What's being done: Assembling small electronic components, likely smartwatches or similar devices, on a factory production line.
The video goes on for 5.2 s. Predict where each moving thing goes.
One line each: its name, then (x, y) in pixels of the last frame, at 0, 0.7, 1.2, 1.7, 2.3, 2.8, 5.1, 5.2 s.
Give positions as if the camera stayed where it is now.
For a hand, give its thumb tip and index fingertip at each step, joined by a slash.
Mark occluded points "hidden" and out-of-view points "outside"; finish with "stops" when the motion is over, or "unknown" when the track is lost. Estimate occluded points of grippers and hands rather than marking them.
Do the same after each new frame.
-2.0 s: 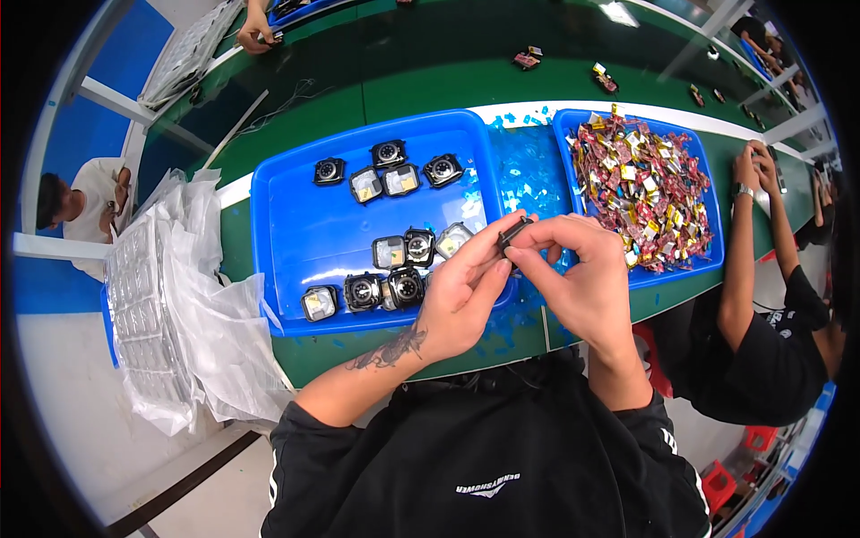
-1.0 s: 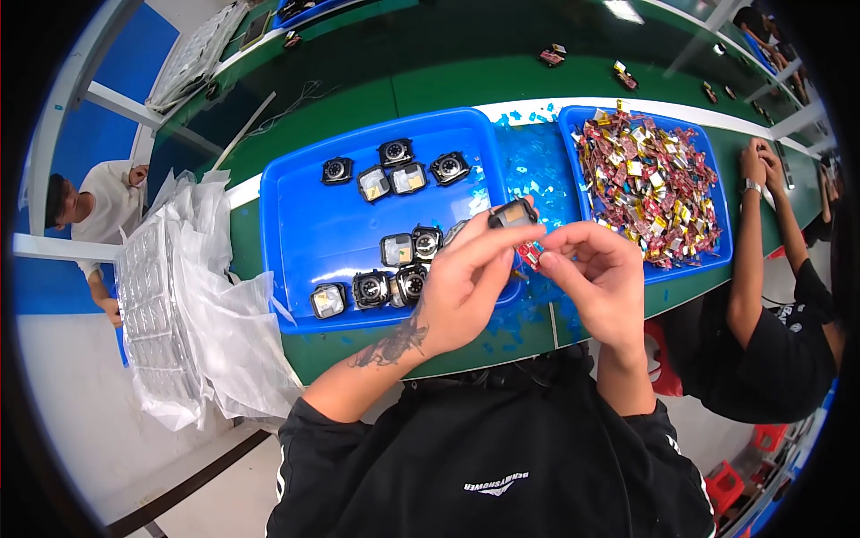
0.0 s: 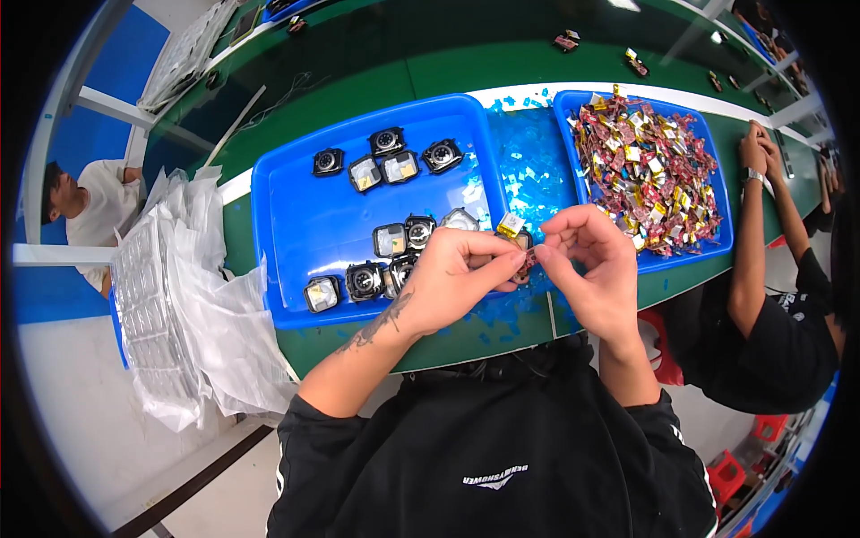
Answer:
black smartwatch case: (515, 250) (520, 236) (523, 239) (523, 241) (523, 240) (520, 237) (532, 258) (541, 266)
red circuit board with battery: (524, 253) (533, 248) (536, 250) (539, 250) (535, 248) (538, 248) (556, 293) (563, 301)
left hand: (518, 258)/(527, 260) (522, 248)/(535, 248) (525, 252)/(536, 255) (526, 253)/(538, 253) (522, 248)/(538, 250) (525, 250)/(534, 244) (534, 296)/(535, 286) (535, 303)/(537, 293)
right hand: (538, 252)/(542, 226) (531, 265)/(551, 230) (534, 268)/(555, 232) (535, 269)/(557, 238) (537, 267)/(561, 233) (532, 269)/(540, 265) (578, 300)/(577, 296) (580, 305)/(582, 300)

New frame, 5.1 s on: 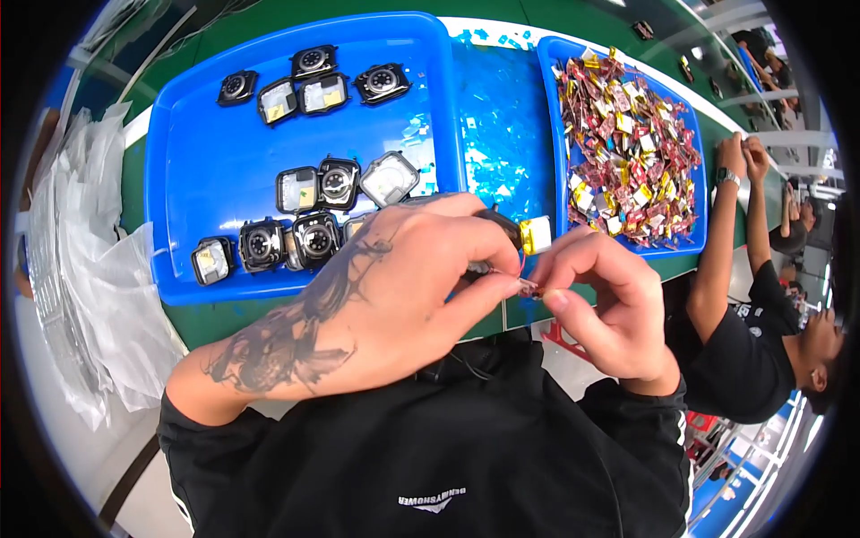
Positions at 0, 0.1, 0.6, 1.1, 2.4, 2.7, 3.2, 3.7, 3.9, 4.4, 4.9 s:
black smartwatch case: (494, 231) (505, 243) (465, 219) (428, 257) (436, 245) (436, 249) (439, 256) (438, 256) (438, 257) (429, 254) (423, 246)
red circuit board with battery: (524, 282) (531, 293) (489, 262) (459, 271) (463, 279) (460, 282) (461, 288) (460, 287) (459, 289) (455, 283) (454, 275)
left hand: (493, 284)/(496, 270) (493, 292)/(496, 279) (476, 279)/(485, 245) (456, 286)/(468, 255) (453, 288)/(469, 246) (452, 295)/(467, 247) (451, 305)/(467, 262) unknown
right hand: (551, 293)/(551, 289) (554, 301)/(557, 295) (536, 281)/(541, 277) (498, 290)/(505, 283) (491, 293)/(494, 283) (493, 289)/(499, 284) (495, 296)/(498, 290) (492, 298)/(496, 294) (489, 299)/(494, 295) (484, 290)/(492, 284) (486, 289)/(488, 279)

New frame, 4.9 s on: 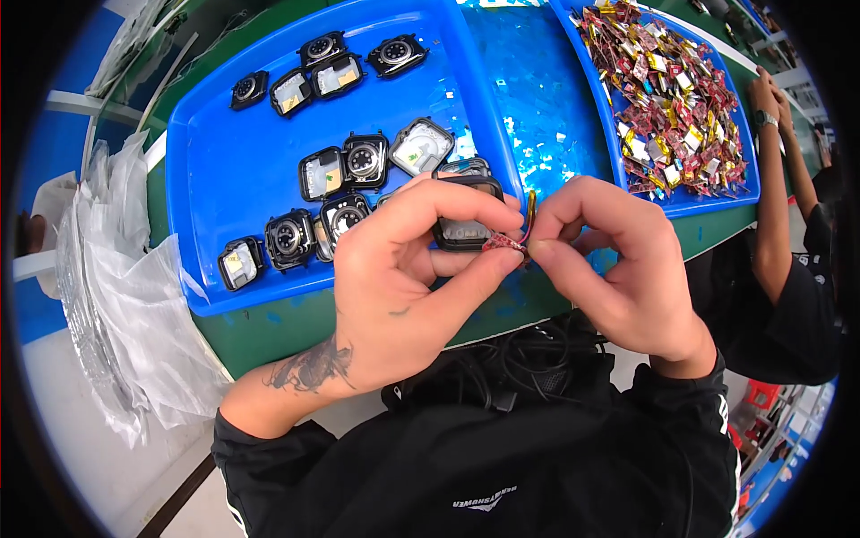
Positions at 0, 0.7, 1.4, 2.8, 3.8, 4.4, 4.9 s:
black smartwatch case: (468, 213) (460, 212) (475, 214) (459, 199) (459, 201) (465, 200) (437, 189)
red circuit board with battery: (508, 243) (519, 239) (537, 251) (523, 224) (521, 225) (528, 228) (532, 236)
left hand: (502, 263)/(504, 211) (513, 251)/(511, 202) (510, 260)/(514, 244) (505, 233)/(505, 217) (510, 241)/(509, 221) (522, 248)/(515, 223) (490, 222)/(498, 212)
right hand: (547, 256)/(548, 243) (554, 260)/(557, 205) (554, 250)/(559, 246) (545, 230)/(543, 179) (543, 228)/(552, 173) (556, 234)/(566, 171) (558, 247)/(592, 203)

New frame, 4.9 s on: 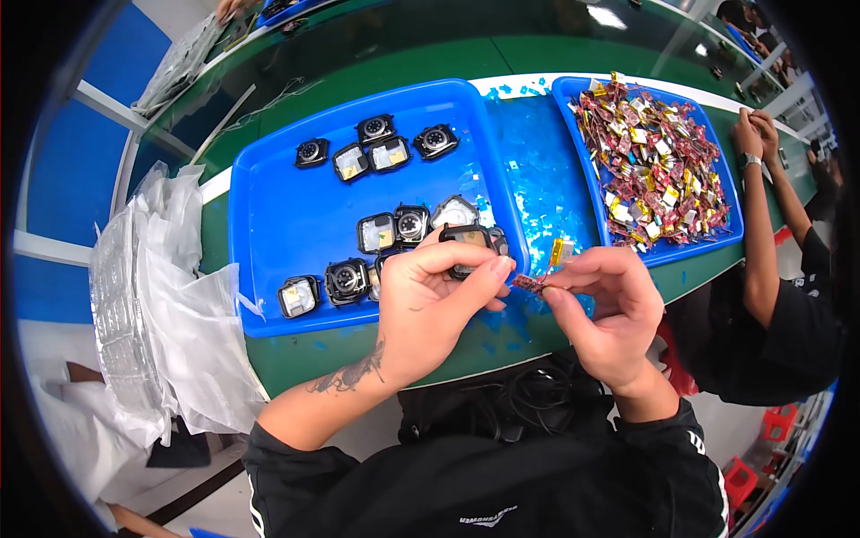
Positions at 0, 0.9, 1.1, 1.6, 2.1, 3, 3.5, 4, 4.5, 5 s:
black smartwatch case: (465, 246) (466, 255) (467, 261) (465, 262) (465, 263) (479, 273) (489, 235) (504, 231) (498, 240) (510, 266)
red circuit board with battery: (532, 281) (520, 300) (523, 304) (527, 298) (527, 300) (526, 287) (518, 287) (505, 279) (494, 295) (491, 313)
left hand: (502, 269)/(508, 263) (489, 285)/(496, 278) (493, 300)/(500, 283) (501, 303)/(501, 278) (505, 304)/(495, 287) (518, 313)/(513, 298) (482, 246)/(482, 190) (494, 268)/(502, 206) (485, 276)/(497, 211) (479, 290)/(504, 232)
right hand: (552, 289)/(575, 254) (531, 308)/(547, 284) (542, 308)/(558, 283) (549, 306)/(572, 282) (547, 307)/(571, 286) (549, 300)/(559, 258) (535, 269)/(537, 255) (512, 259)/(518, 246) (504, 264)/(511, 256) (502, 278)/(550, 243)

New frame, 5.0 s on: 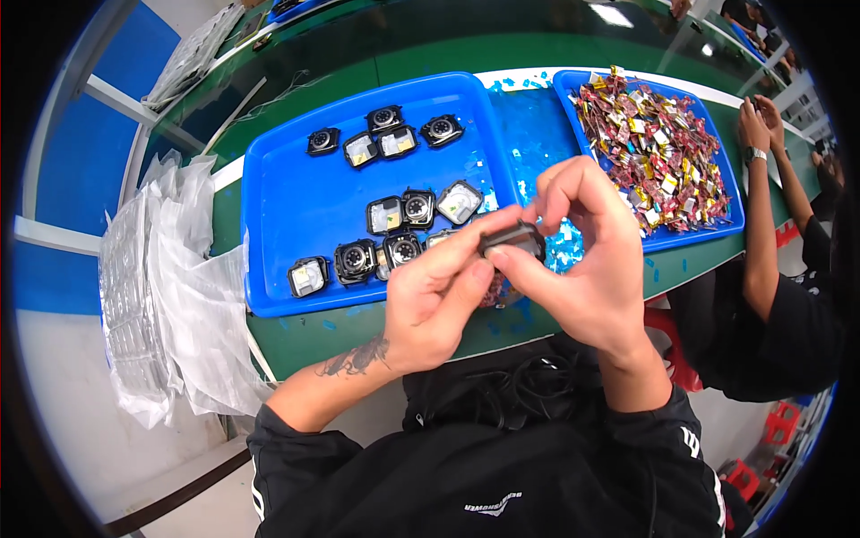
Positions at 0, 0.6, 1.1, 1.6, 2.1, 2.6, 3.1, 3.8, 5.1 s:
black smartwatch case: (512, 243) (497, 212) (501, 250) (502, 257) (511, 238) (505, 230) (508, 231) (503, 228) (546, 30)
red circuit board with battery: (494, 289) (523, 254) (533, 274) (531, 268) (524, 248) (513, 241) (514, 243) (512, 231) (545, 27)
left hand: (483, 266)/(507, 213) (508, 266)/(526, 215) (502, 272)/(520, 250) (518, 283)/(516, 272) (509, 266)/(506, 209) (505, 264)/(494, 193) (508, 267)/(494, 197) (505, 259)/(488, 201) (334, 176)/(338, 142)
right hand: (505, 256)/(549, 221) (541, 246)/(560, 232) (550, 273)/(549, 255) (549, 274)/(553, 250) (533, 255)/(557, 228) (536, 252)/(569, 241) (537, 248)/(570, 259) (518, 244)/(550, 215) (585, 31)/(585, 26)

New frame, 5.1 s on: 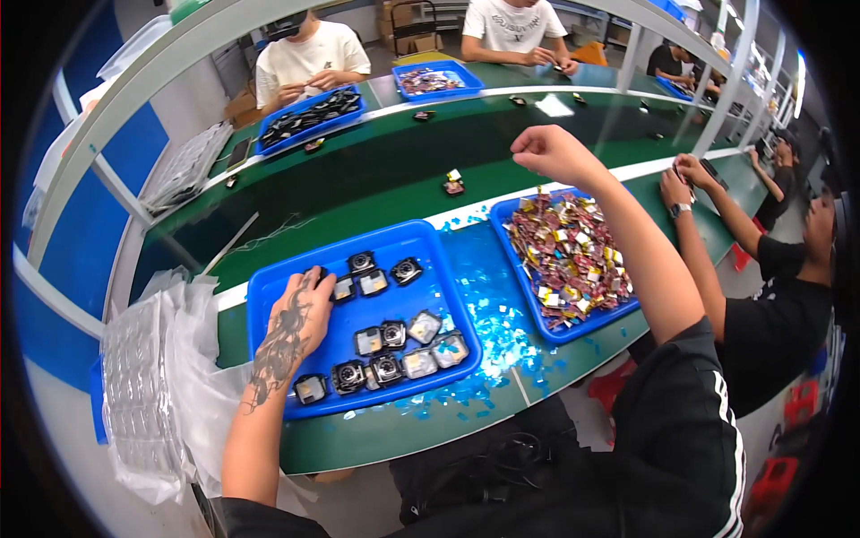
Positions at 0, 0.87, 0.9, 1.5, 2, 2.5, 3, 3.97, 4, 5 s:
black smartwatch case: (317, 276) (299, 288) (302, 284) (417, 297) (397, 306) (399, 308) (413, 316) (433, 318) (431, 317) (450, 337)
red circuit board with battery: hidden hidden hidden hidden hidden (536, 221) (569, 254) (467, 344) (464, 344) (481, 351)
left hand: (327, 305)/(329, 277) (292, 290)/(296, 279) (295, 289)/(299, 277) (421, 302)/(429, 276) (406, 304)/(415, 292) (407, 304)/(416, 295) (441, 333)/(444, 314) (458, 332)/(465, 335) (457, 329)/(465, 334) (475, 360)/(471, 347)
right hand: (518, 162)/(519, 156) (541, 258)/(534, 240) (543, 255)/(537, 239) (559, 226)/(561, 217) (545, 242)/(542, 227) (544, 227)/(535, 218) (577, 252)/(574, 252) (484, 359)/(468, 354) (486, 361)/(466, 357) (494, 299)/(499, 297)

